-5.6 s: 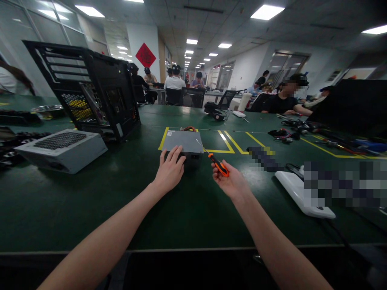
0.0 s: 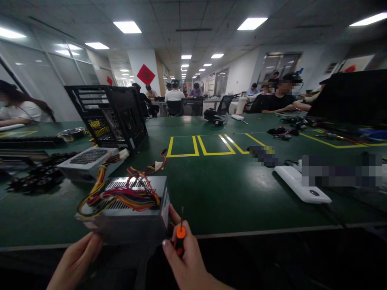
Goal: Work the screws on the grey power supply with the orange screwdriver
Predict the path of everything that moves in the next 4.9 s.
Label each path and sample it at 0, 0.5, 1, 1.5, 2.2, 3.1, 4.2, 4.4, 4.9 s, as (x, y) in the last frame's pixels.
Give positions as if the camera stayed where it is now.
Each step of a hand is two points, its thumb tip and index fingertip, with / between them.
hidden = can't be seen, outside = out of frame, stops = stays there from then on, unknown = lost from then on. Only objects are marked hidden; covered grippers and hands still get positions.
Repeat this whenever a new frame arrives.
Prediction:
grey power supply with coloured cables: (127, 211) (208, 203) (208, 180) (203, 170) (195, 153) (190, 153) (196, 154) stops
orange and black screwdriver: (180, 236) (256, 220) (247, 186) (233, 170) (217, 151) (213, 152) (218, 153) stops
left hand: (102, 234)/(102, 247) (185, 226)/(186, 219) (189, 195)/(188, 187) (187, 177)/(186, 190) (182, 154)/(176, 168) (176, 154)/(172, 169) (181, 155)/(177, 169) stops
right hand: (165, 242)/(167, 231) (241, 220)/(243, 223) (236, 186)/(238, 189) (228, 168)/(229, 173) (212, 149)/(213, 152) (208, 150)/(209, 153) unknown

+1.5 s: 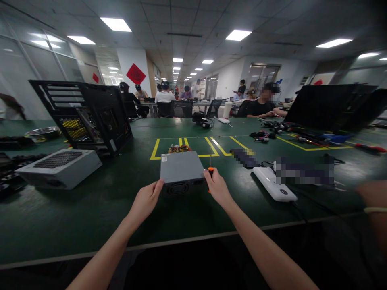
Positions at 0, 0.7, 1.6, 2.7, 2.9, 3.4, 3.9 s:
grey power supply with coloured cables: (182, 172) (177, 155) (172, 155) (178, 156) stops
orange and black screwdriver: (210, 172) (198, 154) (195, 154) (200, 155) (201, 156) (199, 155) (203, 152)
left hand: (163, 180)/(163, 193) (163, 157)/(156, 171) (156, 156)/(152, 172) (162, 158)/(157, 172) (162, 158)/(156, 172) (160, 158)/(156, 172) (165, 162)/(169, 163)
right hand: (206, 170)/(207, 175) (193, 151)/(195, 154) (190, 152)/(191, 155) unknown

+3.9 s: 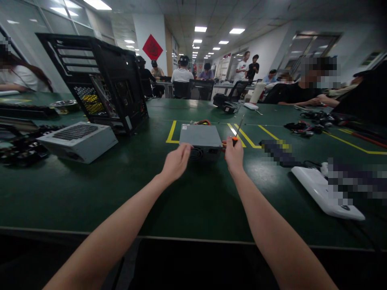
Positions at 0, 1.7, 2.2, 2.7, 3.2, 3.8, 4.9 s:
orange and black screwdriver: (234, 140) hidden (237, 131) (245, 136) (251, 141) (239, 148) (227, 148)
left hand: (189, 148)/(192, 148) (206, 177)/(208, 176) (200, 173)/(203, 170) (201, 174)/(200, 173) (203, 167)/(204, 163) (205, 169)/(208, 157) (205, 171)/(210, 163)

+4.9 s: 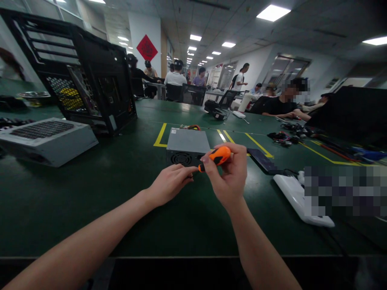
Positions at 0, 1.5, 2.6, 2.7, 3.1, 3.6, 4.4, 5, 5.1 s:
orange and black screwdriver: (214, 159) (200, 214) (201, 194) (200, 193) (201, 191) (199, 191) (207, 190) (199, 190) (203, 190)
left hand: (191, 180)/(197, 172) (187, 163)/(192, 168) (181, 161)/(186, 162) (181, 161)/(186, 162) (181, 155)/(186, 152) (187, 158)/(193, 150) stops
right hand: (204, 161)/(215, 148) (199, 204)/(195, 198) (198, 183)/(199, 184) (198, 183)/(198, 183) (200, 181)/(197, 181) (198, 181)/(196, 183) (207, 184)/(209, 180) (200, 178)/(192, 181) (198, 176)/(196, 181)

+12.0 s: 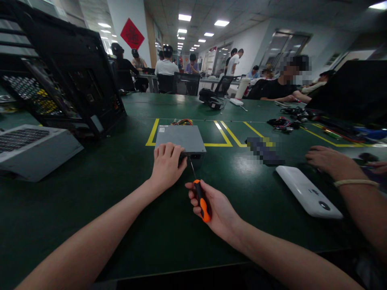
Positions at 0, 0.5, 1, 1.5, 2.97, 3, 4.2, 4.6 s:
left hand: (183, 158)/(183, 151) (185, 158)/(182, 151) (185, 158)/(182, 151) (185, 158)/(182, 151) (185, 157)/(182, 151) (185, 157)/(182, 151) (183, 158)/(183, 151) (179, 182)/(176, 178)
right hand: (199, 181)/(191, 186) (198, 181)/(194, 186) (198, 182)/(195, 187) (200, 181)/(192, 187) (200, 181)/(192, 187) (200, 181)/(192, 187) (201, 181)/(195, 193) (200, 182)/(194, 197)

